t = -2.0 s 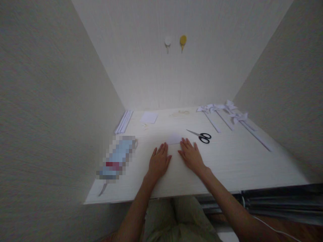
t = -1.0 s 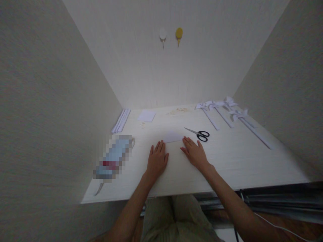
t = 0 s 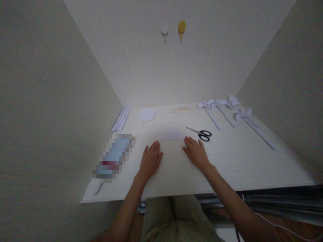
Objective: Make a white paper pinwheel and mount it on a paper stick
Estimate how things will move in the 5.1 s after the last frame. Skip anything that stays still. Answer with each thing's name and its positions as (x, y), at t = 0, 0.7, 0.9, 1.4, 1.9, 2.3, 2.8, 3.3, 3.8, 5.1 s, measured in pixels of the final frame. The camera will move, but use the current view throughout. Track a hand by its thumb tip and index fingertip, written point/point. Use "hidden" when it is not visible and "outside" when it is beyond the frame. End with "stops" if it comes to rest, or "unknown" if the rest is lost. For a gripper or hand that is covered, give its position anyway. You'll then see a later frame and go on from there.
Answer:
white paper sheet: (172, 135) (174, 146) (174, 146) (173, 131) (171, 124) (169, 122) stops
black-handled scissors: (199, 133) (199, 133) (199, 133) (199, 133) (198, 133) (198, 132) (185, 130) (183, 136) stops
left hand: (161, 153)/(160, 143) (167, 144)/(166, 138) (171, 148)/(169, 142) (173, 135)/(172, 133) (172, 129)/(170, 129) (171, 126)/(170, 127) (168, 124)/(168, 124) stops
right hand: (184, 147)/(183, 140) (183, 148)/(183, 147) (183, 148)/(183, 147) (201, 131)/(200, 131) (201, 134)/(202, 133) (203, 136)/(204, 135) (188, 136)/(186, 130) (184, 142)/(183, 137) stops

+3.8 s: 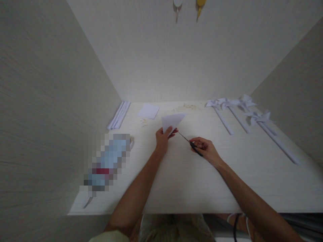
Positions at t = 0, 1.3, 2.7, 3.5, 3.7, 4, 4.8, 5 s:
black-handled scissors: (191, 143) (191, 144) (203, 133) (201, 129) (200, 129) (203, 130) stops
left hand: (172, 126)/(173, 127) (173, 127)/(174, 126) (173, 128)/(171, 127) (175, 129)/(172, 127) (174, 129)/(172, 128) (178, 132)/(175, 129) stops
right hand: (191, 148)/(189, 142) (191, 147)/(190, 143) (205, 137)/(205, 135) (205, 133)/(203, 132) (201, 132)/(197, 129) (181, 129)/(179, 130) (180, 131)/(180, 136) (180, 131)/(180, 136)

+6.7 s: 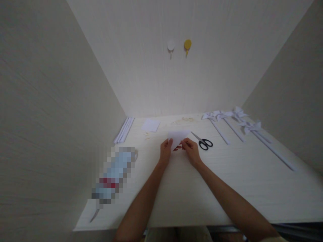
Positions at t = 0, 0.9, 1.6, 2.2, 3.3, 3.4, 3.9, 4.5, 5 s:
left hand: (173, 138)/(177, 141) (173, 138)/(180, 140) (178, 142)/(176, 138) (181, 145)/(178, 138) (175, 141)/(174, 137) stops
right hand: (182, 141)/(181, 145) (183, 141)/(182, 143) (178, 146)/(177, 139) (181, 141)/(178, 143) (182, 141)/(180, 142) (182, 141)/(180, 142) (182, 141)/(180, 142) (182, 141)/(178, 142) (181, 142)/(178, 146)

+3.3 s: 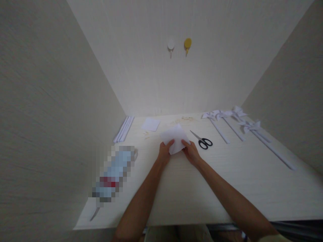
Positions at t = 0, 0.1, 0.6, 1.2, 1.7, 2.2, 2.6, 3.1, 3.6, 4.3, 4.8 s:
white paper sheet: (175, 138) (175, 138) (175, 138) (174, 139) (173, 139) (172, 139) (175, 137) (175, 133) (178, 134) (180, 131) (177, 131)
black-handled scissors: (201, 140) (201, 140) (201, 140) (201, 140) (201, 140) (201, 140) (201, 140) (201, 140) (201, 140) (193, 131) (192, 129)
left hand: (174, 140)/(174, 137) (174, 140)/(174, 137) (175, 141)/(173, 137) (175, 140)/(173, 138) (174, 140)/(172, 138) (173, 140)/(171, 138) (170, 137)/(172, 139) (170, 137)/(170, 141) (171, 138)/(172, 142) (172, 132)/(173, 135) (175, 133)/(175, 133)
right hand: (182, 140)/(180, 142) (182, 140)/(180, 142) (182, 140)/(179, 141) (181, 141)/(177, 142) (180, 141)/(177, 145) (181, 141)/(181, 143) (186, 138)/(186, 143) (191, 137)/(192, 139) (203, 143)/(205, 144) (186, 135)/(188, 138) (184, 135)/(189, 140)

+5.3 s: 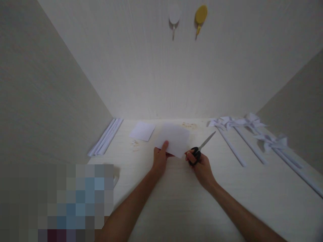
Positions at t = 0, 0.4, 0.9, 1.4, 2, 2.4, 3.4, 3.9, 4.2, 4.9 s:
white paper sheet: (173, 139) (172, 139) (164, 133) (163, 125) (170, 128) (171, 128) stops
black-handled scissors: (199, 149) (195, 152) (190, 166) (186, 167) stops
left hand: (168, 141)/(171, 143) (169, 142)/(170, 142) (162, 137)/(164, 142) (162, 132)/(163, 133) (168, 134)/(169, 137) (168, 136)/(170, 137) (169, 135)/(170, 138) (170, 136)/(171, 140) stops
right hand: (187, 153)/(187, 158) (191, 158)/(190, 159) (190, 172)/(190, 179) (186, 175)/(189, 186) (186, 175)/(187, 184) stops

